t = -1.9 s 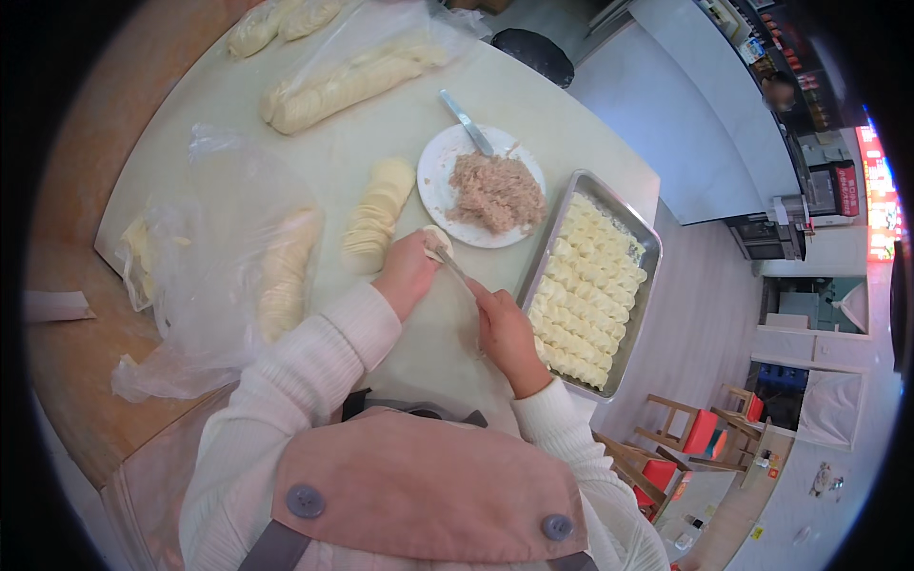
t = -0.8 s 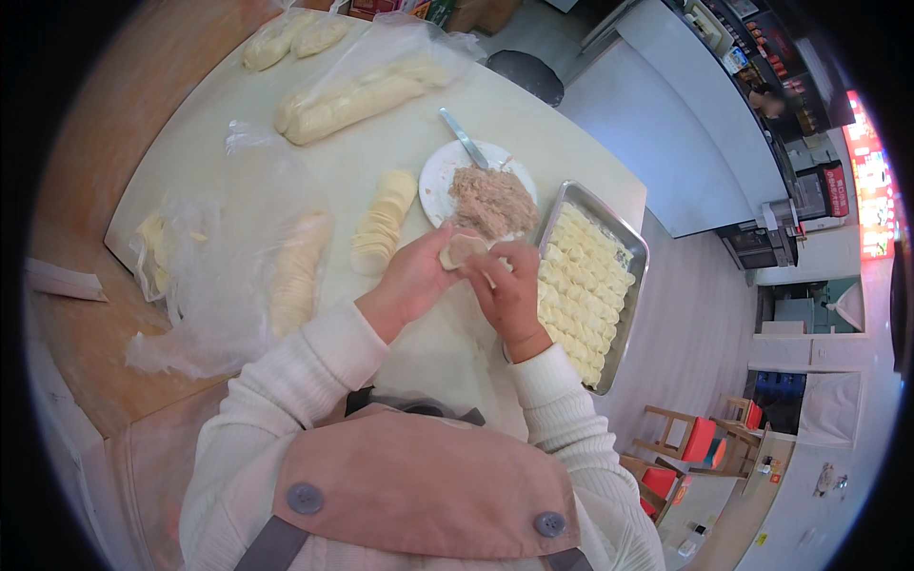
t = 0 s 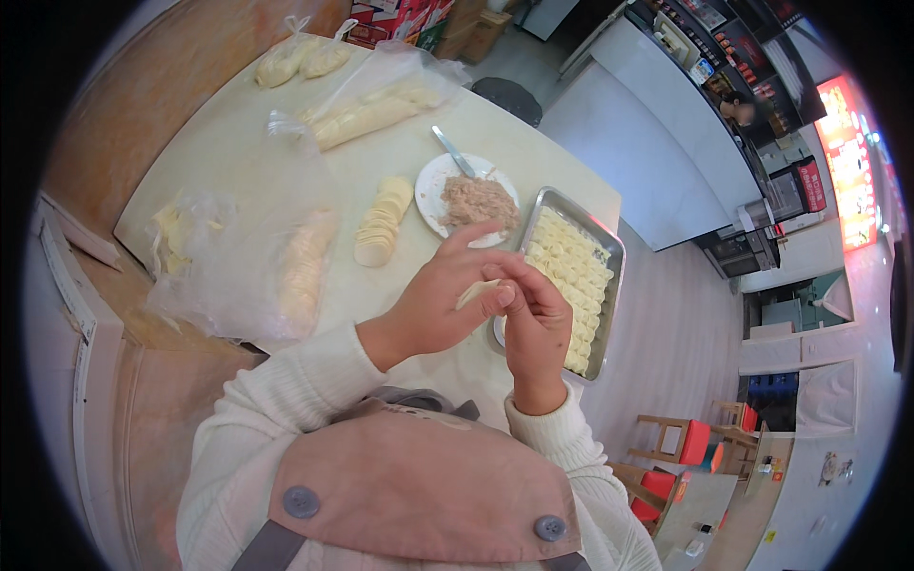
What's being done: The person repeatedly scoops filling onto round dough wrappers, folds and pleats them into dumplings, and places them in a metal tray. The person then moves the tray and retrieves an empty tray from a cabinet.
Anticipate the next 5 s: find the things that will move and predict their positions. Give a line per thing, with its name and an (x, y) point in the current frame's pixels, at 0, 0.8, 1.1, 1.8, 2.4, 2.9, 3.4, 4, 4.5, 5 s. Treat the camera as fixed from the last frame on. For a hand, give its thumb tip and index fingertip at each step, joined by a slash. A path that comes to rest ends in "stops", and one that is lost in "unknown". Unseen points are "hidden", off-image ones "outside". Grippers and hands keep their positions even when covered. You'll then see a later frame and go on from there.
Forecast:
dumpling wrapper: (478, 293) (475, 323) (470, 314) (473, 289) (488, 298) (491, 297) (506, 280) (594, 256) (601, 255) hidden
left hand: (503, 293)/(515, 280) (473, 294)/(500, 308) (470, 282)/(503, 288) (466, 278)/(455, 276) (470, 287)/(466, 327) (501, 337)/(510, 286) (447, 284)/(449, 275) (366, 273)/(352, 273) (370, 274)/(367, 270) (347, 259)/(355, 259)
right hand: (501, 290)/(498, 261) (492, 284)/(448, 271) (484, 285)/(446, 263) (501, 268)/(472, 270) (498, 305)/(490, 302) (500, 308)/(510, 297) (518, 274)/(508, 274) (593, 254)/(592, 260) (598, 256)/(600, 260) (459, 279)/(456, 261)

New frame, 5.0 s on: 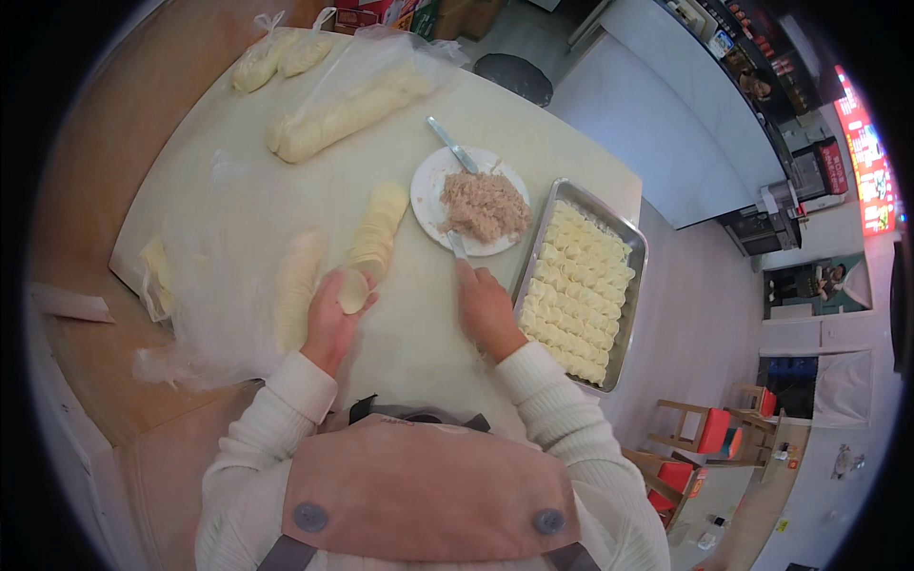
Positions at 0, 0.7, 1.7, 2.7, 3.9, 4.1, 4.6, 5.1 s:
metal filling spatula: (458, 250) (477, 245) (454, 255) hidden hidden hidden (466, 260) (466, 260)
dumpling wrapper: (351, 291) (433, 270) (433, 251) (472, 269) (485, 378) (482, 377) (492, 330) (495, 310)
left hand: (341, 278)/(350, 276) (427, 257)/(434, 255) (416, 229)/(438, 225) (472, 261)/(488, 256) (487, 343)/(536, 319) (482, 347)/(527, 331) (475, 342)/(509, 302) (474, 312)/(472, 306)
right hand: (466, 288)/(462, 268) (491, 271)/(481, 252) (480, 282)/(472, 264) (486, 265)/(489, 250) (500, 347)/(447, 316) (502, 338)/(449, 318) (505, 317)/(464, 288) (532, 293)/(502, 286)

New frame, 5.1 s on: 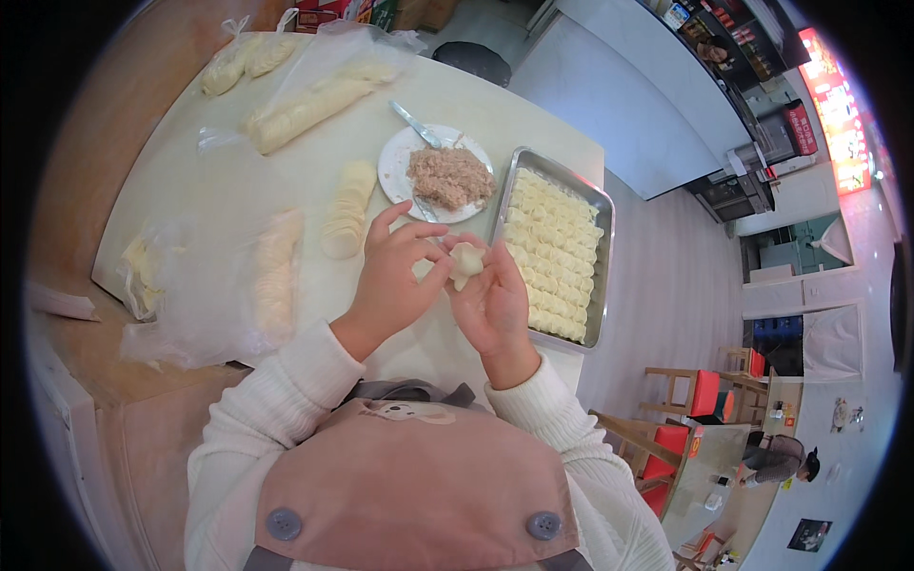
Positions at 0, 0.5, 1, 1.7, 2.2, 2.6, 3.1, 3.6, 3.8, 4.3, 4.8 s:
dumpling wrapper: (466, 263) (460, 260) (481, 280) (473, 259) (591, 221) (589, 221) (594, 240) hidden hidden hidden hidden
dumpling wrapper: hidden hidden hidden hidden hidden hidden (319, 252) (335, 264) (373, 262) stops
left hand: (446, 265)/(443, 261) (447, 258)/(440, 284) (462, 282)/(469, 295) (454, 289)/(457, 247) (336, 269)/(328, 269) (339, 267)/(334, 264) (307, 257)/(305, 260) (317, 250)/(330, 239) (364, 255)/(367, 235) (377, 272)/(380, 268) (343, 254)/(361, 245)
right hand: (500, 244)/(470, 239) (469, 268)/(460, 265) (483, 291)/(478, 282) (490, 253)/(484, 254) (591, 214)/(591, 220) (591, 220)/(593, 223) (598, 239)/(600, 233) (576, 227)/(579, 220) (449, 262)/(448, 258) (393, 270)/(387, 275) (398, 261)/(401, 243)

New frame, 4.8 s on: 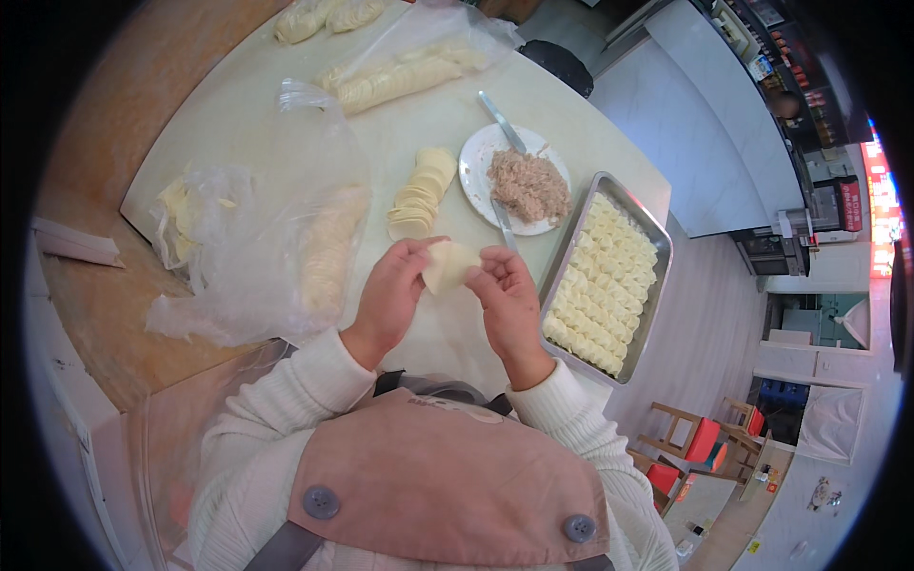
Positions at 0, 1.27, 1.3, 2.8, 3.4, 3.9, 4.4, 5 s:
dumpling wrapper: (450, 267) (475, 228) (475, 227) (473, 208) (525, 236) (547, 275) (565, 310) (556, 325)
left hand: (417, 250)/(437, 244) (466, 209)/(478, 210) (467, 208)/(478, 209) (451, 188)/(471, 193) (516, 213)/(537, 222) (557, 276)/(554, 256) (571, 291)/(587, 281) (548, 286)/(575, 298)
right hand: (475, 270)/(479, 251) (512, 262)/(505, 239) (508, 265)/(501, 241) (517, 255)/(515, 234) (534, 238)/(536, 226) (559, 275)/(566, 255) (575, 297)/(571, 256) (572, 285)/(513, 261)

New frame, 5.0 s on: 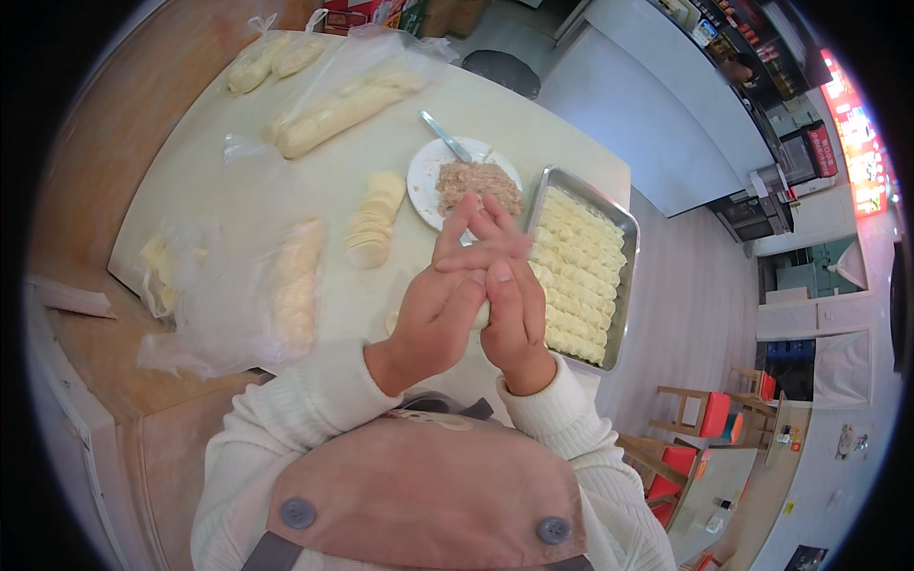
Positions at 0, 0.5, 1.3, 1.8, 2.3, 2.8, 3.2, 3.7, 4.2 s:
metal filling spatula: hidden hidden (465, 240) (465, 240) (465, 240) (465, 240) (465, 240) (465, 240) (484, 222)
dumpling wrapper: (481, 313) (471, 284) (460, 275) (493, 296) (479, 285) (567, 199) (554, 188) stops
dumpling wrapper: (393, 323) hidden hidden hidden hidden (408, 334) (410, 299) (414, 252) (408, 266)
left hand: (478, 279)/(511, 287) (478, 285)/(500, 265) (451, 272)/(450, 299) (477, 298)/(465, 314) (488, 312)/(487, 267) (412, 343)/(416, 314) (404, 338)/(401, 332) (401, 242)/(415, 235) (414, 250)/(420, 252)
right hand: (498, 273)/(444, 262) (484, 270)/(449, 255) (481, 281)/(469, 269) (495, 311)/(493, 305) (492, 289)/(495, 276) (568, 195)/(566, 201) (560, 185)/(559, 188) (509, 236)/(510, 226) (498, 266)/(494, 238)

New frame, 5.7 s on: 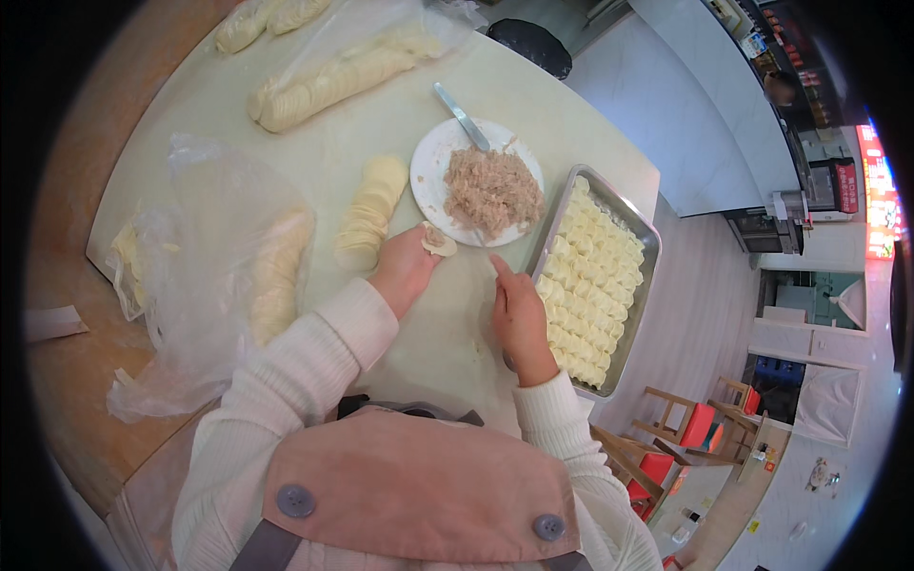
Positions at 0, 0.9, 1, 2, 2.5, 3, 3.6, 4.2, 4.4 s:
metal filling spatula: (487, 248) (472, 245) (469, 273) stops
dumpling wrapper: (437, 240) (438, 246) (441, 247) (489, 363) (506, 406) (486, 407) (497, 320) (492, 332) (498, 358)
left hand: (419, 227)/(436, 222) (419, 228)/(441, 223) (425, 226)/(448, 221) (520, 386)/(536, 355) (491, 382)/(537, 365) (477, 373)/(538, 358) (487, 344)/(480, 298) (479, 342)/(475, 359) (484, 368)/(479, 394)
right hand: (498, 287)/(493, 258) (475, 256)/(477, 229) (463, 272)/(463, 250) (513, 362)/(515, 326) (498, 412)/(465, 335) (508, 378)/(447, 339) (544, 305)/(512, 298) (501, 350)/(492, 335) (507, 367)/(506, 360)

